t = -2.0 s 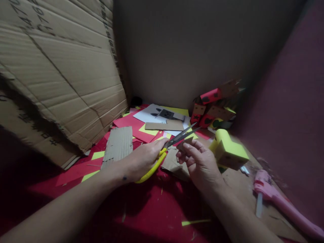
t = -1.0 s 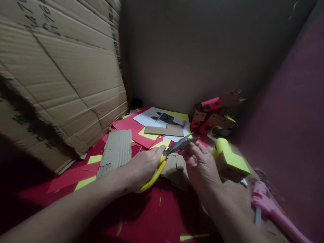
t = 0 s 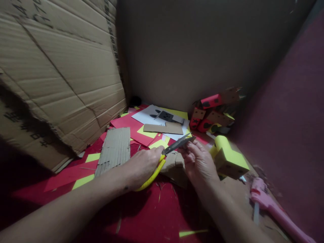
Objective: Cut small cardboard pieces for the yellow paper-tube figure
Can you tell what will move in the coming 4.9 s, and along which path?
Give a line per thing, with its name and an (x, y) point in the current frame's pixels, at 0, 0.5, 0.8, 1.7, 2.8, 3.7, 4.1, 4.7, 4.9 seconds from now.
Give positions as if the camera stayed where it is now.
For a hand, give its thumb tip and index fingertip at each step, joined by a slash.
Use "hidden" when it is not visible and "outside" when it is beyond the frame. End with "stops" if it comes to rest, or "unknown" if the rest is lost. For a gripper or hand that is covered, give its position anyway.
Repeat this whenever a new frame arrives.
scissors with red and yellow handles: (164, 154) (163, 155) (163, 155) (159, 147) (163, 155) (160, 142) (155, 143) (151, 138) (152, 138)
small leaf-shaped cardboard piece: (186, 143) (185, 143) (185, 143) (183, 144) (183, 147) (182, 148) (168, 158) (164, 158) (164, 159)
left hand: (163, 162)/(167, 158) (162, 162)/(162, 162) (160, 163)/(161, 162) (161, 155)/(163, 148) (163, 166)/(165, 160) (162, 151)/(165, 148) (170, 159)/(164, 154) (164, 150)/(161, 138) (164, 151)/(162, 139)
right hand: (185, 141)/(188, 139) (185, 142)/(187, 139) (185, 142)/(188, 139) (181, 145)/(186, 143) (183, 147)/(185, 145) (181, 148)/(182, 146) (163, 164)/(169, 149) (168, 168)/(167, 157) (171, 158)/(168, 158)

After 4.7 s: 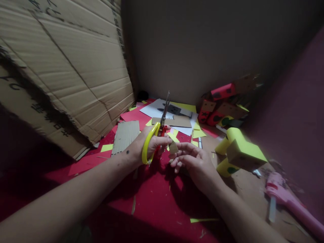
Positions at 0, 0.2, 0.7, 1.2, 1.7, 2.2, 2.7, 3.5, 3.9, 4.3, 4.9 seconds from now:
scissors with red and yellow handles: (160, 128) (161, 129) (164, 130) (162, 128) (164, 131) (164, 130) (159, 135) (158, 141) stops
small leaf-shaped cardboard piece: (173, 148) (174, 149) (176, 152) (176, 151) (178, 151) (187, 142) (203, 132) (188, 138) (185, 145) (183, 178) (179, 187)
left hand: (173, 140)/(170, 129) (173, 141)/(171, 130) (176, 144)/(176, 132) (175, 138)/(175, 129) (180, 144)/(178, 131) (175, 137)/(172, 131) (181, 146)/(175, 142) (187, 140)/(178, 146) (183, 146)/(178, 152) (181, 181)/(182, 185) (176, 189)/(174, 195)
right hand: (178, 158)/(176, 147) (181, 148)/(178, 148) (180, 150)/(179, 149) (180, 151)/(180, 150) (182, 151)/(179, 149) (188, 143)/(187, 143) (206, 132)/(205, 131) (196, 135)/(195, 138) (186, 144)/(186, 143) (188, 180)/(185, 183) (183, 191)/(180, 194)

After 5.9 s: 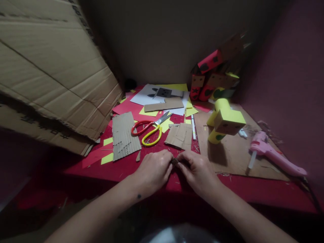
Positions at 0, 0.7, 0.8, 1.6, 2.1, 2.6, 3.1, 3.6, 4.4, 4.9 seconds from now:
small leaf-shaped cardboard piece: (174, 161) (175, 161) (175, 162) (175, 163) (178, 165) (177, 170) (178, 170) (176, 165) (177, 169) (174, 180)
left hand: (170, 162)/(170, 166) (172, 163)/(171, 167) (171, 163)/(172, 167) (171, 165)/(170, 170) (173, 169)/(178, 153) (181, 179)/(180, 166) (176, 180)/(180, 170) (178, 172)/(174, 172) (177, 176)/(173, 176) (174, 186)/(176, 184)
right hand: (179, 162)/(176, 165) (179, 163)/(177, 167) (179, 163)/(178, 168) (179, 165)/(177, 169) (182, 169)/(182, 168) (180, 171)/(178, 167) (178, 172)/(186, 174) (174, 172)/(177, 175) (176, 181)/(178, 166) (175, 182)/(169, 173)

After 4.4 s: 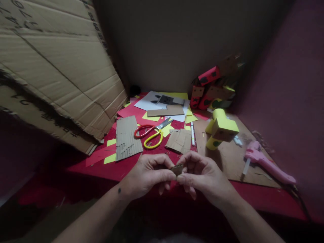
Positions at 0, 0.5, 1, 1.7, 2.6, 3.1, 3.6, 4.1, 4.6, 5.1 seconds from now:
small leaf-shaped cardboard piece: (177, 169) (175, 179) (173, 176) (179, 192) (179, 168) (175, 167) (173, 168) (166, 171) (166, 169) (166, 165)
left hand: (177, 176)/(174, 176) (174, 184)/(176, 184) (174, 180)/(179, 182) (176, 193)/(181, 198) (175, 177)/(173, 179) (178, 182)/(170, 178) (173, 174)/(169, 179) (163, 176)/(160, 175) (165, 175)/(162, 174) (165, 170)/(162, 171)
right hand: (177, 179)/(179, 167) (176, 180)/(170, 173) (175, 183)/(162, 165) (182, 200)/(177, 182) (179, 172)/(180, 169) (173, 172)/(174, 169) (170, 175)/(176, 174) (167, 183)/(167, 171) (168, 178)/(169, 170) (172, 174)/(168, 165)

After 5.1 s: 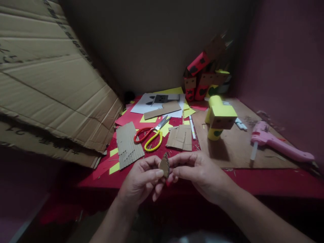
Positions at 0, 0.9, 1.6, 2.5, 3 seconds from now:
small leaf-shaped cardboard piece: (165, 167) (172, 167) (170, 168) (168, 166) (175, 172)
left hand: (164, 171)/(163, 172) (172, 173)/(168, 177) (170, 177)/(165, 178) (167, 176)/(162, 176) (176, 180)/(171, 184)
right hand: (170, 175)/(165, 167) (170, 172)/(172, 175) (168, 174)/(172, 175) (161, 171)/(169, 174) (174, 175)/(176, 179)

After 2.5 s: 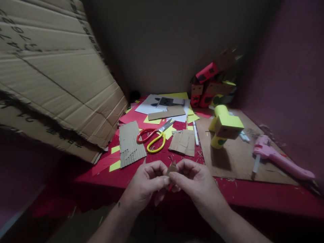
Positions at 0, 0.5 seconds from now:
small leaf-shaped cardboard piece: (173, 169) (180, 177)
left hand: (171, 179)/(166, 179) (181, 184)/(176, 188)
right hand: (166, 173)/(174, 178) (179, 179)/(181, 183)

